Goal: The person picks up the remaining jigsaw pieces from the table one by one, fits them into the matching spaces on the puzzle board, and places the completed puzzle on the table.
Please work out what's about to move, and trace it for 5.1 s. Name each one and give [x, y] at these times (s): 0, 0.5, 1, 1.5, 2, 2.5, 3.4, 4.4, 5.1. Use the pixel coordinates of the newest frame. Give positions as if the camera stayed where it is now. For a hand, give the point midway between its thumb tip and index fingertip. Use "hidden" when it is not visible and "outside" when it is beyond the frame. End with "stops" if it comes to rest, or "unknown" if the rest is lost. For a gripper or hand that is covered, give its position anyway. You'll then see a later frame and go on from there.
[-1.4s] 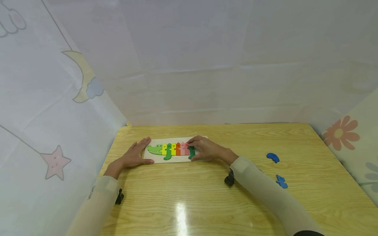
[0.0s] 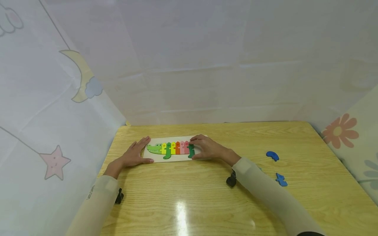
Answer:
right hand: [194, 151] [200, 151] [207, 153] [214, 155] [226, 157] [235, 159] [251, 162] [269, 172] [278, 178]

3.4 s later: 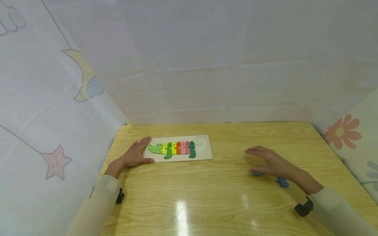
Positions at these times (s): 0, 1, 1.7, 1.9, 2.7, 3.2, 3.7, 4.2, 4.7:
blue notched puzzle piece: [283, 182] [283, 182] [283, 182] [283, 182] [282, 179] [282, 179] [282, 178] [280, 176] [278, 170]
right hand: [253, 163] [270, 173] [279, 178] [280, 180] [282, 182] [283, 181] [284, 180] [283, 178] [281, 173]

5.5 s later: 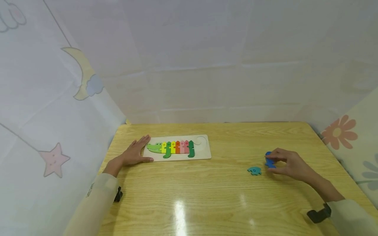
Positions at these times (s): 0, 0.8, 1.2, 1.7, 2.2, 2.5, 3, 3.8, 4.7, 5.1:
blue notched puzzle piece: [270, 163] [260, 160] [256, 157] [250, 154] [245, 152] [242, 151] [235, 150] [224, 148] [212, 145] [208, 145]
right hand: [273, 166] [262, 163] [257, 161] [251, 158] [246, 156] [243, 154] [236, 152] [224, 150] [213, 148] [208, 148]

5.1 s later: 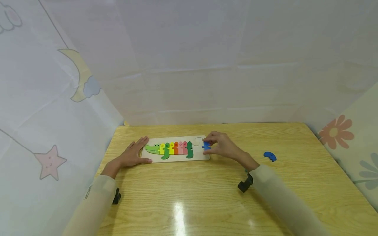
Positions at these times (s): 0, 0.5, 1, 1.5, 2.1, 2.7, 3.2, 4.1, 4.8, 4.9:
blue notched puzzle piece: [207, 146] [203, 146] [201, 146] [198, 146] [196, 147] stops
right hand: [207, 149] [204, 149] [202, 148] [199, 148] [197, 149] [195, 150] [195, 150] [196, 150] [200, 149] [200, 149]

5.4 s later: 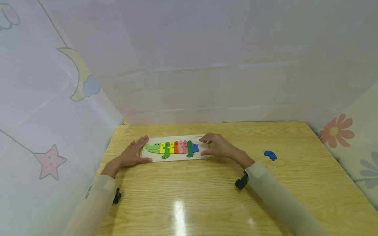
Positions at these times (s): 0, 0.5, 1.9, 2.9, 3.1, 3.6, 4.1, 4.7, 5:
right hand: [204, 148] [211, 149] [230, 152] [244, 158] [246, 161] [251, 165] [254, 170] stops

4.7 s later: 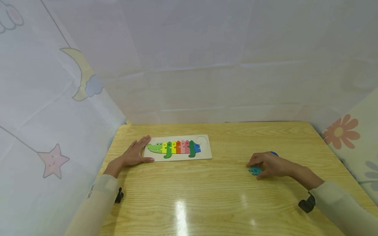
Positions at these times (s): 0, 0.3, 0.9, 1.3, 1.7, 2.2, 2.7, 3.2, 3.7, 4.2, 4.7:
teal puzzle piece: [255, 170] [254, 170] [248, 165] [244, 163] [244, 164] [245, 164] [245, 164] [244, 164] [243, 161] [241, 155] [237, 150]
right hand: [256, 174] [254, 173] [248, 168] [244, 165] [248, 165] [248, 165] [248, 165] [248, 165] [247, 164] [244, 157] [241, 152]

